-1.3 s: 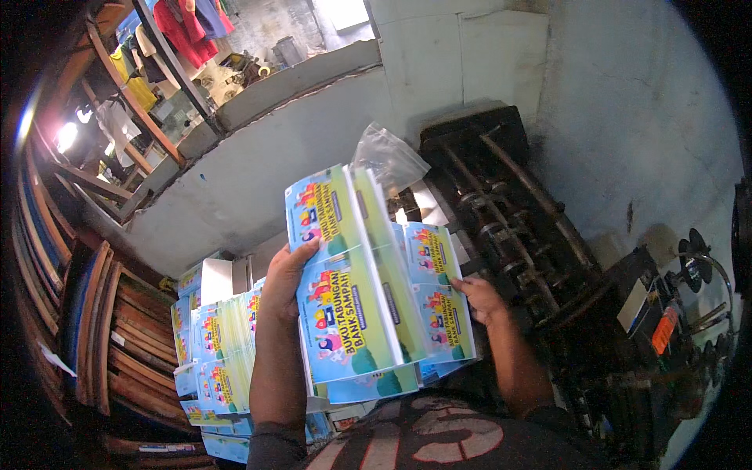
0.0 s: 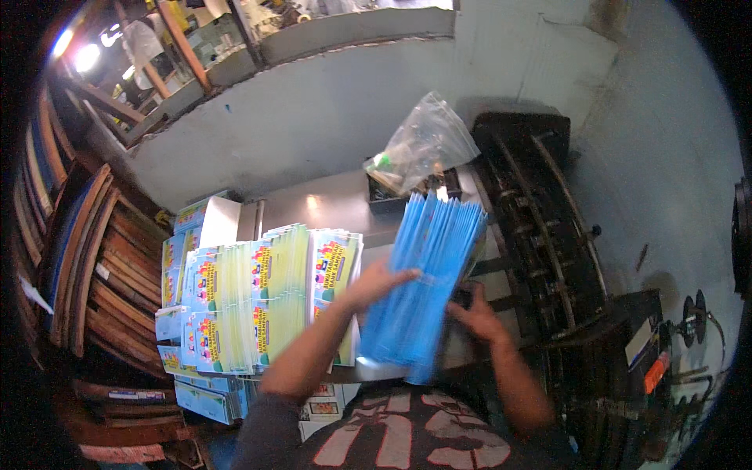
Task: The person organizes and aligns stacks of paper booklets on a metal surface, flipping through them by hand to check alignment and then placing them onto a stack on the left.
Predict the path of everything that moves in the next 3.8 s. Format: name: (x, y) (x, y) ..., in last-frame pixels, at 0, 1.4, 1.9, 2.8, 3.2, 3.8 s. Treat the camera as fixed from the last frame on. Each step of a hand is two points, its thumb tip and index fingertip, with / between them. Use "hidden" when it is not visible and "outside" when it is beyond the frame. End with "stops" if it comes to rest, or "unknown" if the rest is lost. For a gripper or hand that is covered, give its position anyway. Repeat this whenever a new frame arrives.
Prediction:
stack of blue booklets: (421, 282) (377, 336) (408, 327) (411, 321) (407, 316) (413, 328)
left hand: (413, 275)/(411, 262) (273, 324)/(298, 308) (290, 311)/(327, 285) (317, 278)/(347, 279) (326, 276)/(353, 280) (323, 273)/(354, 289)
right hand: (448, 302)/(466, 284) (489, 315)/(464, 295) (529, 303)/(495, 278) (508, 294)/(498, 274) (393, 351)/(413, 290) (372, 316)/(378, 272)

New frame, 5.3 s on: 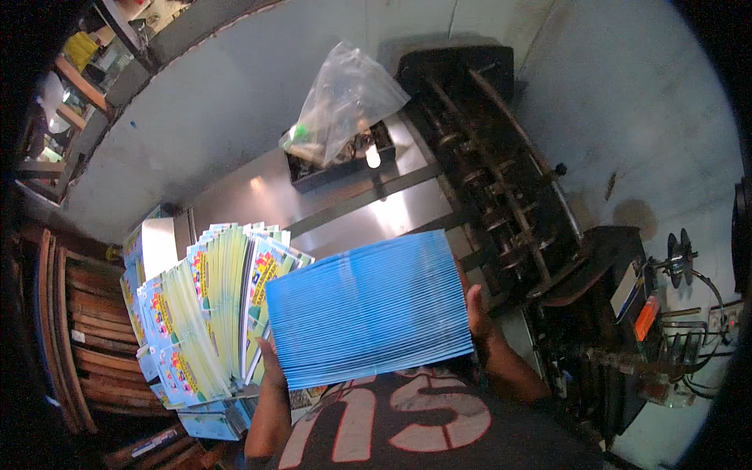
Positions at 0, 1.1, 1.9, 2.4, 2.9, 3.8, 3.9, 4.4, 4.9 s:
stack of blue booklets: (369, 309) (368, 325) (359, 304) (360, 301) (362, 300) (374, 320) (364, 321) (346, 323) (367, 327)
left hand: (254, 336)/(288, 311) (314, 396)/(287, 341) (307, 360)/(299, 343) (306, 347)/(295, 327) (303, 342)/(289, 322) (321, 330)/(316, 312) (324, 331)/(315, 309) (335, 331)/(320, 321) (323, 341)/(314, 322)
right hand: (482, 285)/(443, 255) (450, 365)/(448, 281) (426, 317)/(435, 244) (429, 314)/(426, 243) (426, 310)/(427, 246) (383, 321)/(394, 238) (304, 323)/(314, 279) (294, 306)/(315, 293) (397, 324)/(412, 290)

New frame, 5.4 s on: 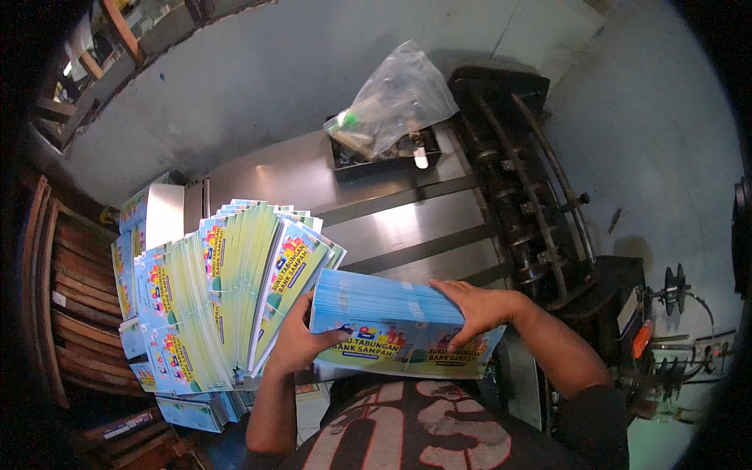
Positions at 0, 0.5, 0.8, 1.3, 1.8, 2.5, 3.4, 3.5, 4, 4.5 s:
stack of blue booklets: (403, 323) (408, 321) (417, 322) (416, 327) (407, 329) (403, 337) (409, 333) (410, 331) (397, 342) (391, 337)
left hand: (349, 336)/(330, 294) (340, 365)/(317, 284) (403, 354)/(412, 283) (390, 352)/(400, 288) (389, 365)/(390, 293) (380, 374)/(385, 305) (388, 370)/(389, 297) (391, 368)/(392, 294) (380, 380)/(368, 309) (395, 380)/(379, 316)
right hand: (447, 347)/(432, 284) (443, 348)/(447, 292) (452, 349)/(464, 289) (456, 350)/(466, 292) (475, 341)/(463, 285) (471, 347)/(458, 301) (488, 304)/(460, 295) (487, 301)/(460, 294) (468, 337)/(448, 312) (437, 331)/(413, 293)

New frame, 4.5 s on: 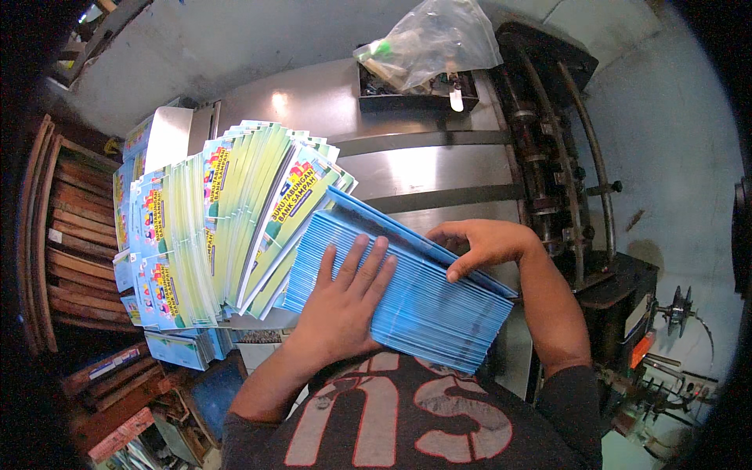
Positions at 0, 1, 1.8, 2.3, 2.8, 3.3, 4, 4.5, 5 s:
stack of blue booklets: (397, 284) (401, 281) (408, 272) (415, 259) (428, 236) (426, 240) (421, 236) (450, 242) (446, 234)
left hand: (393, 333)/(388, 259) (396, 326)/(398, 257) (396, 302)/(410, 235) (407, 286)/(407, 231) (418, 269)/(399, 216) (423, 268)/(387, 209) (402, 254)/(368, 206) (381, 225)/(374, 207) (425, 266)/(421, 213)
right hand: (449, 286)/(427, 241) (436, 289)/(427, 227) (420, 337)/(438, 236) (463, 303)/(478, 249) (442, 282)/(471, 268) (423, 234)/(472, 214) (427, 240)/(492, 220) (515, 275)/(517, 231) (467, 260)/(483, 216)

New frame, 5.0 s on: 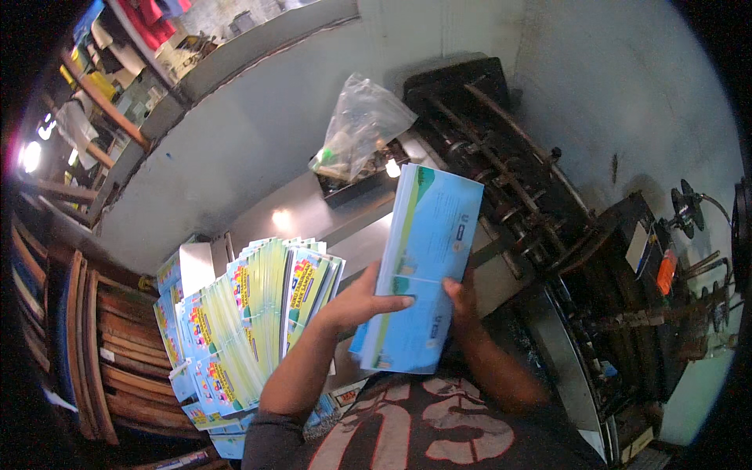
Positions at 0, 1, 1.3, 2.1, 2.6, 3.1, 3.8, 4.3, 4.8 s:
stack of blue booklets: (421, 273) (422, 316) (418, 315) (425, 328) (419, 324) (423, 332) (415, 325) stops
left hand: (407, 301)/(398, 265) (426, 351)/(409, 292) (409, 329)/(378, 295) (360, 397)/(342, 336) (371, 370)/(359, 352) (378, 383)/(368, 366) (350, 370)/(320, 338) (301, 354)/(332, 335) (315, 343)/(348, 328)
right hand: (443, 285)/(451, 246) (472, 318)/(442, 274) (476, 326)/(445, 274) (529, 331)/(504, 296) (495, 306)/(489, 297) (495, 310)/(487, 296) (507, 313)/(477, 254) (499, 258)/(465, 256) (509, 251)/(467, 260)

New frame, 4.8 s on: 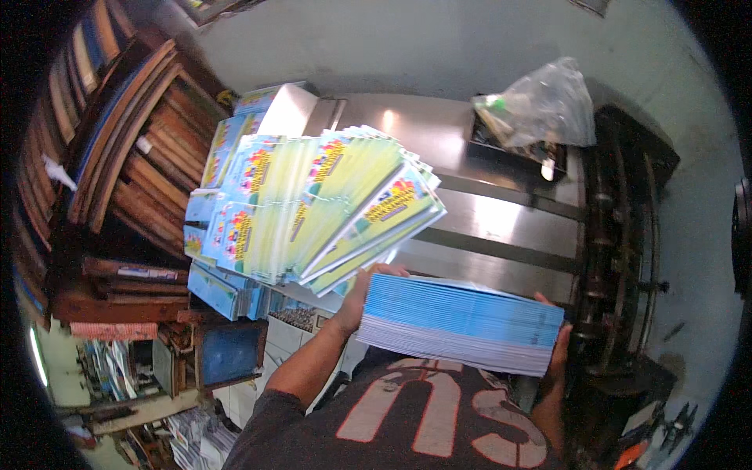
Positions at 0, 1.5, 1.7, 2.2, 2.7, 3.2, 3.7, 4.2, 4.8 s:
stack of blue booklets: (458, 323) (366, 409) (355, 398) (376, 360) (377, 334) (396, 299) (456, 205) (463, 201) (460, 192)
left hand: (361, 269)/(400, 274) (361, 386)/(369, 362) (365, 377)/(371, 360) (383, 332)/(387, 314) (380, 305)/(383, 301) (379, 277)/(380, 275) (411, 201)/(411, 193) (429, 190)/(430, 184) (420, 208)/(421, 206)
right hand: (577, 327)/(540, 300) (369, 451)/(381, 444) (349, 435)/(359, 429) (373, 400)/(378, 393) (377, 371)/(378, 367) (427, 335)/(434, 333) (480, 235)/(489, 232) (430, 295)/(434, 296) (394, 323)/(389, 322)

